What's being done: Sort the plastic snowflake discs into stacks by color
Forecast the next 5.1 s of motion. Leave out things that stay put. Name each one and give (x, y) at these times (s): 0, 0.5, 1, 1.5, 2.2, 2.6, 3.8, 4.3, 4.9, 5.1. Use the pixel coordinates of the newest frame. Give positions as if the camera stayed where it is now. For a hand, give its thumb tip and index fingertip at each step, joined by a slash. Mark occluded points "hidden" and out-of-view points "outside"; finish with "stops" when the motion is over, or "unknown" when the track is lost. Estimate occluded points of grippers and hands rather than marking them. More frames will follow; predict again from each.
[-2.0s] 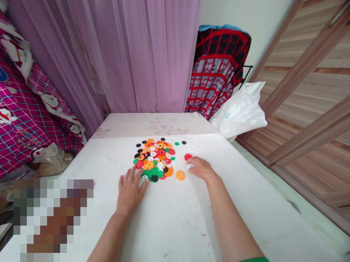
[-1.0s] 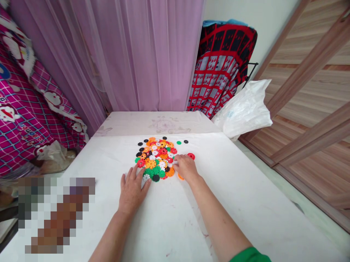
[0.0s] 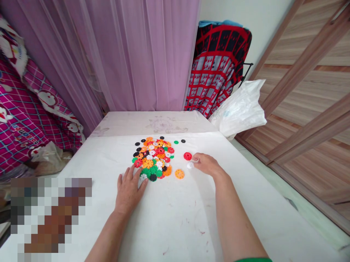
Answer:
white snowflake disc: (159, 164) (159, 164) (159, 164) (160, 164) (191, 162) (190, 164) stops
white snowflake disc: hidden hidden hidden hidden hidden hidden hidden (164, 161) (179, 155) (193, 158)
left hand: (144, 179)/(141, 169) (144, 179)/(141, 169) (145, 179)/(141, 169) (145, 179)/(141, 169) (144, 179)/(141, 169) (145, 179)/(141, 169) (154, 183)/(155, 173) (158, 185)/(158, 172) (156, 184)/(153, 170) (156, 184)/(153, 170)
right hand: (196, 164)/(193, 161) (196, 168)/(194, 171) (186, 159)/(181, 157) (161, 167)/(158, 161) (194, 164)/(191, 161) (192, 165)/(189, 162) (166, 165)/(162, 162) (166, 165)/(165, 163) (183, 154)/(180, 154) (194, 155)/(193, 156)

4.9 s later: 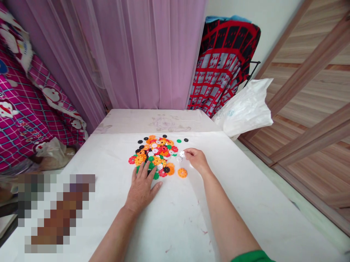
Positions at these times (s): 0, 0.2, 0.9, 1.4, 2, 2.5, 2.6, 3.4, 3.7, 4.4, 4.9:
white snowflake disc: (182, 154) (196, 157) (195, 163) (192, 164) (192, 163) hidden hidden hidden hidden hidden hidden
white snowflake disc: hidden (178, 160) (178, 160) (178, 160) (178, 160) (178, 160) (178, 160) (194, 160) (192, 163) stops
left hand: (159, 182)/(156, 167) (159, 182)/(156, 168) (158, 181)/(155, 168) (157, 181)/(155, 169) (157, 181)/(155, 169) (158, 181)/(155, 169) (158, 181)/(155, 169) (151, 176)/(150, 165) stops
right hand: (186, 153)/(183, 153) (197, 155)/(196, 155) (201, 163)/(200, 165) (200, 165)/(198, 168) (194, 167)/(188, 161) (188, 159)/(186, 157) (181, 161)/(179, 160) (196, 163)/(193, 159) (194, 165)/(191, 160) (163, 169)/(160, 167) (163, 163)/(158, 163)

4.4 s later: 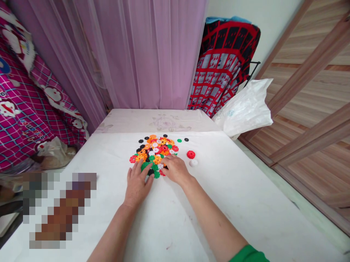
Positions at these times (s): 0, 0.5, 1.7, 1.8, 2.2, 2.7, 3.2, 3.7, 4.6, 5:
white snowflake disc: (161, 166) (163, 162) (194, 162) (194, 162) (193, 162) hidden hidden hidden hidden hidden
dark orange snowflake disc: (171, 168) (171, 168) (171, 168) (171, 168) (171, 168) (171, 169) (181, 165) (184, 167) (181, 169) (181, 170)
black snowflake disc: (167, 168) (167, 168) (167, 168) (167, 168) (167, 168) (167, 168) (174, 166) stops
right hand: (163, 168)/(161, 166) (163, 163)/(159, 162) (194, 166)/(193, 158) (194, 168)/(190, 159) (193, 166)/(189, 157) (171, 173)/(170, 168) (181, 169)/(179, 156) (186, 170)/(186, 158) (183, 172)/(182, 162) (182, 173)/(182, 163)

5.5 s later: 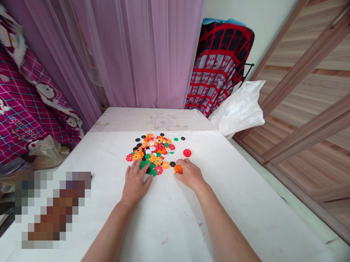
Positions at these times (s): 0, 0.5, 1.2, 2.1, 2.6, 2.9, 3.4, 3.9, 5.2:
orange snowflake disc: (166, 165) (166, 165) (166, 165) (179, 166) (178, 169) stops
red snowflake disc: (159, 170) (159, 170) (159, 170) (159, 170) (159, 170) (159, 170) (159, 170) (159, 172) (187, 152)
left hand: (149, 175)/(148, 165) (149, 175)/(148, 165) (149, 175)/(149, 165) (134, 168)/(135, 158) (132, 167)/(133, 158) (133, 168)/(134, 158) stops
right hand: (178, 174)/(177, 166) (180, 175)/(178, 168) (173, 169)/(172, 163) (181, 171)/(180, 162) (180, 173)/(179, 164) (180, 173)/(178, 166) (172, 170)/(170, 166) (158, 175)/(159, 171) (191, 151)/(191, 151)

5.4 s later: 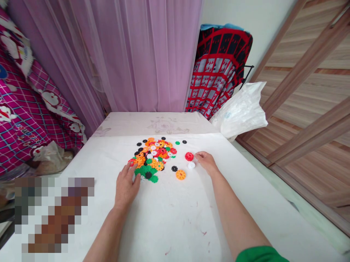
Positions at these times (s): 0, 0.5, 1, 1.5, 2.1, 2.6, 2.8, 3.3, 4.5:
orange snowflake disc: (160, 166) (160, 165) (173, 165) (182, 172) (181, 174) (181, 174) (181, 174) hidden hidden
orange snowflake disc: hidden hidden hidden hidden hidden hidden (155, 165) (155, 164) (180, 174)
left hand: (138, 173)/(138, 164) (140, 174)/(140, 166) (140, 174)/(140, 165) (139, 174)/(139, 165) (139, 174)/(140, 165) (140, 175)/(142, 165) (144, 176)/(146, 168) (158, 188)/(155, 174) (143, 179)/(140, 167)
right hand: (195, 155)/(195, 156) (162, 169)/(162, 165) (174, 168)/(174, 161) (185, 177)/(183, 168) (179, 172)/(175, 168) (148, 179)/(147, 175) (158, 177)/(158, 178) (154, 167)/(154, 163) (185, 175)/(181, 176)

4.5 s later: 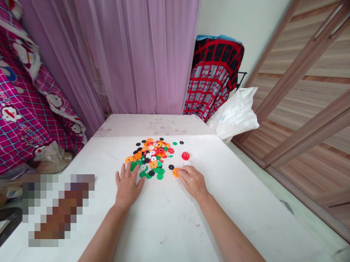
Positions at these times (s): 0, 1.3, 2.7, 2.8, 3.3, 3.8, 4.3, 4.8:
orange snowflake disc: (154, 164) (154, 164) (176, 172) stops
left hand: (141, 176)/(138, 166) (130, 173)/(130, 164) (155, 161)/(149, 153) (158, 165)/(153, 154) (151, 176)/(155, 169) (137, 163)/(138, 157) stops
right hand: (181, 173)/(177, 174) (153, 168)/(154, 163) (180, 172)/(177, 171) (181, 171)/(177, 171) (182, 170)/(178, 170) (172, 163)/(168, 163) (162, 160)/(163, 161) (164, 160)/(164, 158)

